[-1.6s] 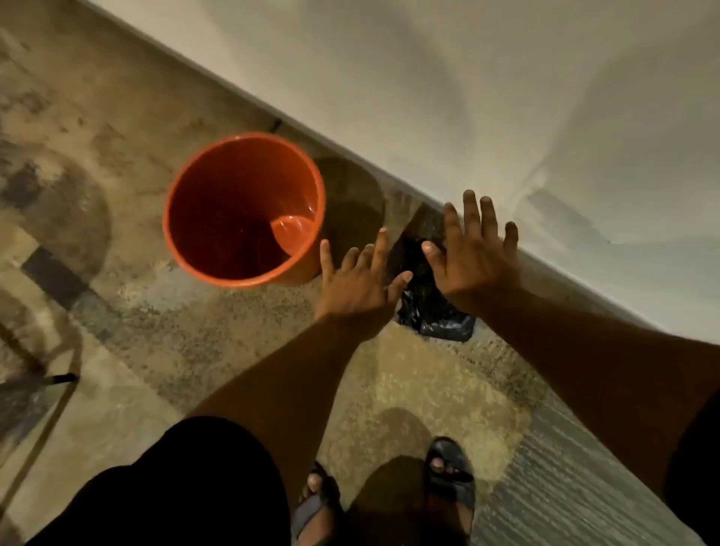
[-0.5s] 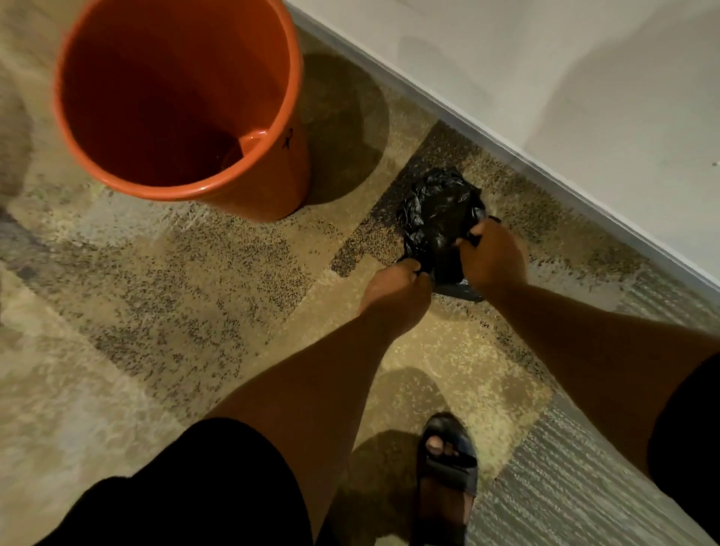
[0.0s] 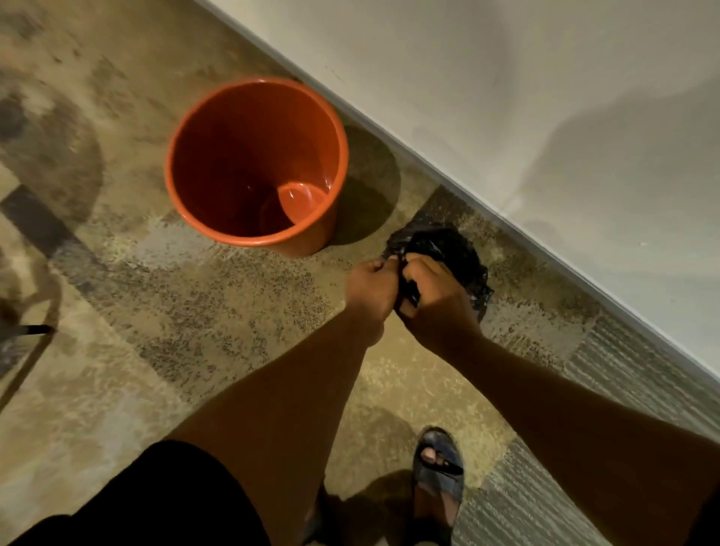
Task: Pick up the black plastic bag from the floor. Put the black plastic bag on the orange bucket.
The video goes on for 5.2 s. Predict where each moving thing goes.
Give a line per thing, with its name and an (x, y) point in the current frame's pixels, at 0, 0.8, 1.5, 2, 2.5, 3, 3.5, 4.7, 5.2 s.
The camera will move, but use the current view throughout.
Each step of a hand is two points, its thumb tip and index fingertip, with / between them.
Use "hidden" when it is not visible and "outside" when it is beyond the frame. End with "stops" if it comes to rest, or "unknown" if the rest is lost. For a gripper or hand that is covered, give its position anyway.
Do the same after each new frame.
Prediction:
black plastic bag: (419, 266) (204, 227) (208, 83) (147, 19) (99, 13) (210, 146) (174, 120) (277, 205) (263, 171)
left hand: (396, 256)/(407, 269) (175, 181)/(216, 201) (43, 73)/(92, 102) (56, 155)/(33, 151) (108, 44)/(113, 24) (168, 217)/(181, 219) (56, 81)/(103, 106) (217, 267)/(188, 241) (212, 166)/(219, 169)
right hand: (400, 295)/(403, 285) (237, 163)/(247, 181) (340, 47)/(336, 73) outside (80, 2)/outside (311, 172)/(310, 176) (234, 52)/(253, 80) (388, 174)/(389, 179) (342, 96)/(353, 98)

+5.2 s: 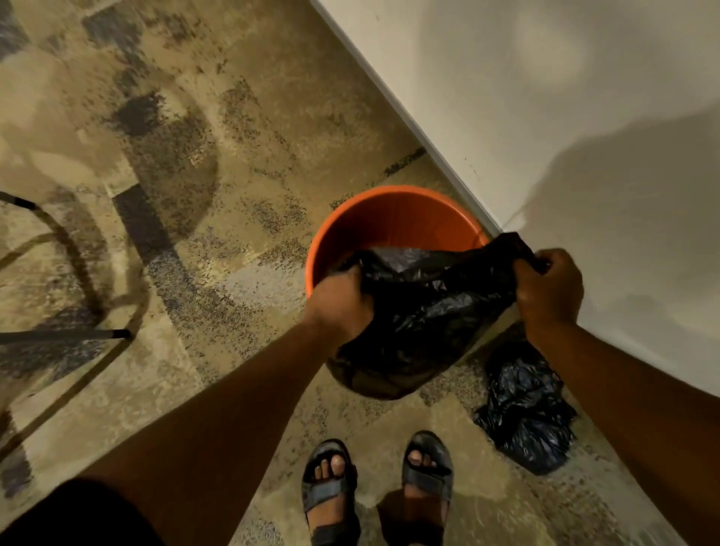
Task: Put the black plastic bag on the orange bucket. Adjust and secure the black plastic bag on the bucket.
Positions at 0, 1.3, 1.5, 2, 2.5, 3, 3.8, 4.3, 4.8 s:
black plastic bag: (419, 315) (408, 240) (410, 247) (401, 271) (402, 287) (401, 281) (402, 281) (399, 274) (404, 275)
left hand: (366, 289)/(364, 282) (363, 263)/(351, 188) (354, 283)/(327, 209) (343, 324)/(321, 318) (335, 371)/(336, 369) (333, 372)/(334, 370) (308, 297)/(306, 285) (371, 341)/(364, 307) (401, 293)/(407, 273)
right hand: (521, 262)/(529, 262) (487, 226)/(480, 238) (491, 235)/(487, 259) (485, 305)/(479, 310) (469, 364)/(465, 352) (464, 365)/(457, 369) (526, 306)/(513, 309) (425, 303)/(425, 284) (393, 329)/(405, 330)

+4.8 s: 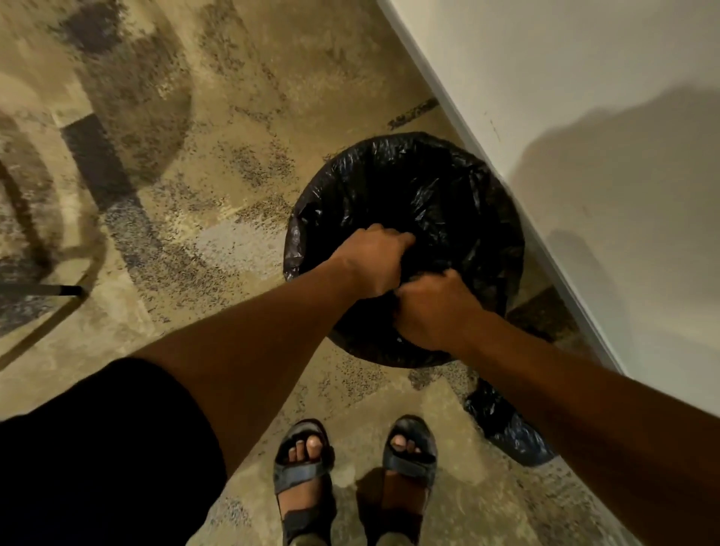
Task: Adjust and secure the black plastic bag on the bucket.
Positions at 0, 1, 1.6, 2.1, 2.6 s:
black plastic bag: (407, 242) (406, 253) (465, 177) (485, 150) (483, 149)
orange bucket: (407, 248) (406, 253) (464, 177) (484, 151) (481, 150)
left hand: (402, 264)/(410, 241) (306, 246)/(304, 251) (361, 167)/(353, 179) (390, 137)/(380, 146) (387, 132)/(375, 144)
right hand: (391, 306)/(404, 308) (493, 283)/(490, 299) (553, 217)/(560, 240) (564, 188)/(569, 201) (559, 183)/(565, 199)

